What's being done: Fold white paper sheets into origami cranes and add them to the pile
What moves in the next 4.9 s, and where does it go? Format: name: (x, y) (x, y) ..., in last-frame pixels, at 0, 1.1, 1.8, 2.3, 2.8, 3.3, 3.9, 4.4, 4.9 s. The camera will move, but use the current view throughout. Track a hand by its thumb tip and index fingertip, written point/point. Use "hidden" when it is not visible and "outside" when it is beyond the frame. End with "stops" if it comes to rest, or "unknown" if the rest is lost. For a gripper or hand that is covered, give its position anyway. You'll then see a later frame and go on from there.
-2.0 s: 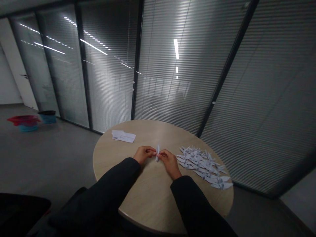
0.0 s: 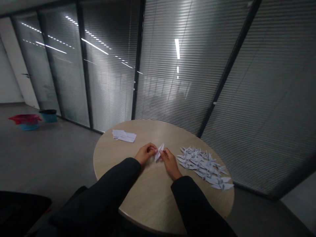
left hand: (158, 152)/(156, 150) (159, 154)/(156, 149) (159, 157)/(157, 155) (160, 158)/(159, 158) (161, 158)/(159, 159) (161, 158)/(159, 159) (161, 158)/(158, 160) (156, 147)/(154, 149) (155, 146)/(153, 145)
right hand: (160, 151)/(159, 154) (159, 152)/(158, 155) (159, 152)/(159, 154) (158, 152)/(159, 155) (160, 151)/(160, 154) (159, 152)/(159, 154) (163, 149)/(164, 152) (163, 149)/(163, 151) (154, 158)/(155, 161)

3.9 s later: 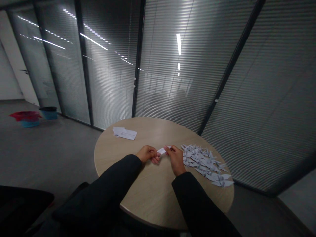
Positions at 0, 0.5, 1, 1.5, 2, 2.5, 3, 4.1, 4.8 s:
partly folded white paper crane: (161, 151) (159, 148) (155, 151) (157, 148) (159, 152) stops
left hand: (162, 155)/(159, 158) (157, 145)/(155, 146) (156, 143)/(154, 143) (159, 152)/(157, 151) (161, 155)/(159, 155) (160, 154)/(159, 154) stops
right hand: (164, 146)/(165, 150) (164, 146)/(164, 148) (155, 155)/(156, 158) (159, 151)/(161, 150) (160, 151)/(161, 149) (160, 151)/(161, 149) (160, 152)/(160, 151) (158, 153)/(161, 145) (159, 152)/(158, 150)

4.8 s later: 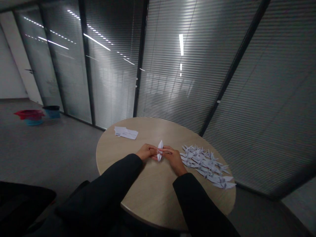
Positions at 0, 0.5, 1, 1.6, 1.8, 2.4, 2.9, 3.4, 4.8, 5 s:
left hand: (161, 153)/(160, 153) (160, 153)/(161, 152) (160, 148)/(160, 149) (160, 152)/(158, 146) (161, 153)/(158, 145) (162, 157)/(161, 146) (163, 157)/(162, 146) (162, 157)/(161, 151) (159, 152)/(157, 150) (158, 153)/(157, 150)

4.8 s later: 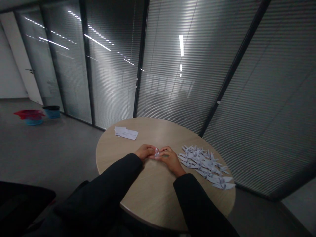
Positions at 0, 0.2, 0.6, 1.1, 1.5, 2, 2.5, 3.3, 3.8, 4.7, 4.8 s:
left hand: (158, 152)/(157, 150) (158, 153)/(157, 150) (159, 153)/(157, 150) (162, 155)/(158, 152) (161, 151)/(158, 150) (161, 148)/(157, 149) (160, 145)/(156, 151) (161, 148)/(161, 157) (162, 149)/(163, 155) (158, 148)/(156, 155) (158, 149)/(155, 156)

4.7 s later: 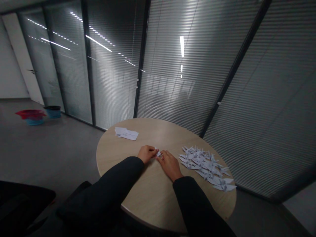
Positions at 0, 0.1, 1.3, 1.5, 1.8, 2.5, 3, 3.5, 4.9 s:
left hand: (159, 149)/(157, 156) (158, 150)/(156, 157) (160, 150)/(155, 157) (161, 149)/(160, 155) (162, 152)/(161, 149) (161, 151)/(158, 149) (162, 153)/(160, 147) (162, 157)/(159, 155) (160, 152)/(159, 153)
right hand: (158, 157)/(160, 156) (157, 157)/(160, 156) (158, 157)/(160, 158) (159, 155)/(159, 158) (161, 152)/(161, 157) (161, 151)/(161, 157) (162, 150)/(161, 153) (161, 150)/(162, 149) (164, 150)/(162, 149)

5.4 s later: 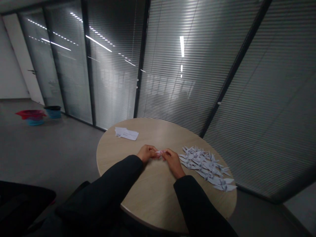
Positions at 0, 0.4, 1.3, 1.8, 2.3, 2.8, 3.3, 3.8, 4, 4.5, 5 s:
left hand: (162, 156)/(158, 155) (162, 156)/(158, 155) (159, 147)/(159, 149) (159, 149)/(156, 148) (161, 150)/(162, 152) (161, 150)/(163, 154) stops

